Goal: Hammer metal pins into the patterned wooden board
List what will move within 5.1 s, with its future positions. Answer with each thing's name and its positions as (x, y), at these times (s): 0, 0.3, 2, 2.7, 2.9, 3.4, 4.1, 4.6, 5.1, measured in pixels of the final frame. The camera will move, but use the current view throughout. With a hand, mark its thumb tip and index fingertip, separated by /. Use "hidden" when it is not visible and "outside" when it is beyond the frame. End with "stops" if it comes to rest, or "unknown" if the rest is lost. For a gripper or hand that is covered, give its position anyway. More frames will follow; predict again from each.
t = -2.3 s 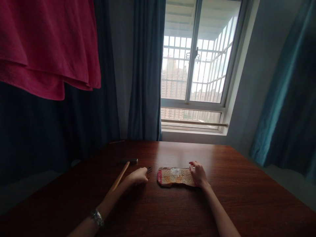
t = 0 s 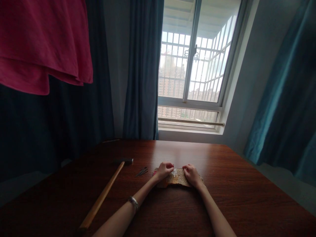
wooden-handled hammer: (115, 177) (115, 177) (115, 177) (114, 177) (116, 176) (124, 163) (184, 173) (184, 175) (183, 176)
right hand: (185, 169)/(182, 169) (185, 169)/(182, 168) (140, 174)/(138, 170) (96, 199)/(107, 187) (101, 196)/(109, 186) (121, 169)/(129, 159) (186, 177)/(182, 176) (185, 181)/(184, 182) (184, 184)/(183, 184)

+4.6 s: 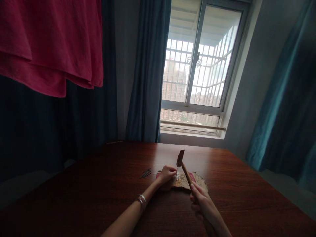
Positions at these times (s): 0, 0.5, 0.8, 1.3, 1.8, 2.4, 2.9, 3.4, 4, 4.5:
left hand: (177, 172)/(178, 173) (177, 172)/(178, 172) (177, 173)/(178, 173) (176, 173)/(177, 176) (176, 174)/(176, 178) (176, 174)/(174, 178) (176, 174)/(175, 179) (176, 175)/(175, 179) (177, 174)/(178, 175) (177, 173)/(178, 175)

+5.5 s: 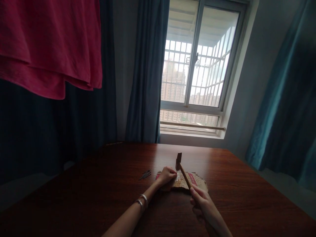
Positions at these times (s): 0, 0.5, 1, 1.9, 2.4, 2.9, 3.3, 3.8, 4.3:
wooden-handled hammer: (187, 180) (188, 177) (189, 179) (220, 186) stops
thin metal pin: hidden hidden hidden hidden hidden hidden hidden (148, 171) (157, 159)
left hand: (177, 174)/(178, 178) (177, 175)/(177, 178) (177, 175)/(178, 177) (169, 169)/(172, 166) (168, 169)/(171, 168) (168, 170)/(171, 169) (166, 167)/(169, 167) (145, 171)/(147, 170) (155, 162)/(156, 162)
right hand: (191, 186)/(188, 182) (192, 184)/(188, 180) (192, 186)/(189, 182) (220, 193)/(222, 188) (225, 196)/(225, 190) (206, 182)/(204, 178) (186, 174)/(184, 175) (187, 175)/(184, 176) (187, 172)/(184, 170)

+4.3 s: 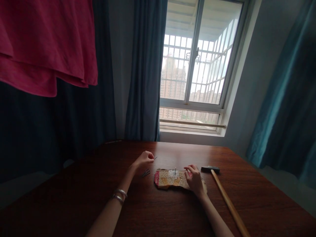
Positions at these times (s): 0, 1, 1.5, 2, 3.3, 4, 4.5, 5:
wooden-handled hammer: (220, 186) (220, 186) (220, 186) (220, 186) (220, 186) (218, 186) (191, 179) (191, 179)
thin metal pin: (155, 158) (180, 170) (177, 172) stops
left hand: (154, 161)/(154, 161) (176, 165)/(176, 165) (173, 171)/(176, 167) (176, 172)/(177, 169) (177, 171)/(177, 171) stops
right hand: (186, 171)/(183, 169) (183, 167)/(181, 167) (179, 168)/(177, 168) (179, 171)/(177, 171) (222, 191)/(225, 186) (224, 202)/(223, 199) (205, 200)/(200, 195) (204, 203)/(200, 195)

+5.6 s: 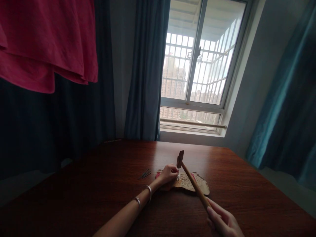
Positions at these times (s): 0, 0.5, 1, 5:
wooden-handled hammer: (193, 182) (193, 182) (193, 182) (225, 192)
right hand: (208, 208)/(202, 199) (208, 207)/(202, 198) (207, 208)/(202, 200) (239, 214)/(244, 207)

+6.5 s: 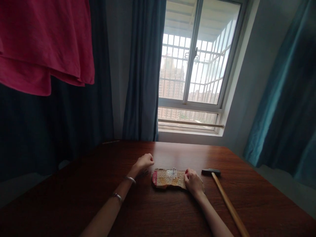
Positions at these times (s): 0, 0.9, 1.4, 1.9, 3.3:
thin metal pin: hidden hidden (143, 171) (143, 170) (178, 169)
left hand: (153, 163)/(153, 162) (141, 172)/(140, 170) (142, 172)/(141, 172) (142, 172)/(141, 171) (178, 167)/(178, 168)
right hand: (187, 174)/(187, 175) (188, 174)/(187, 174) (188, 174)/(187, 174) (188, 174)/(187, 174) (178, 171)/(177, 172)

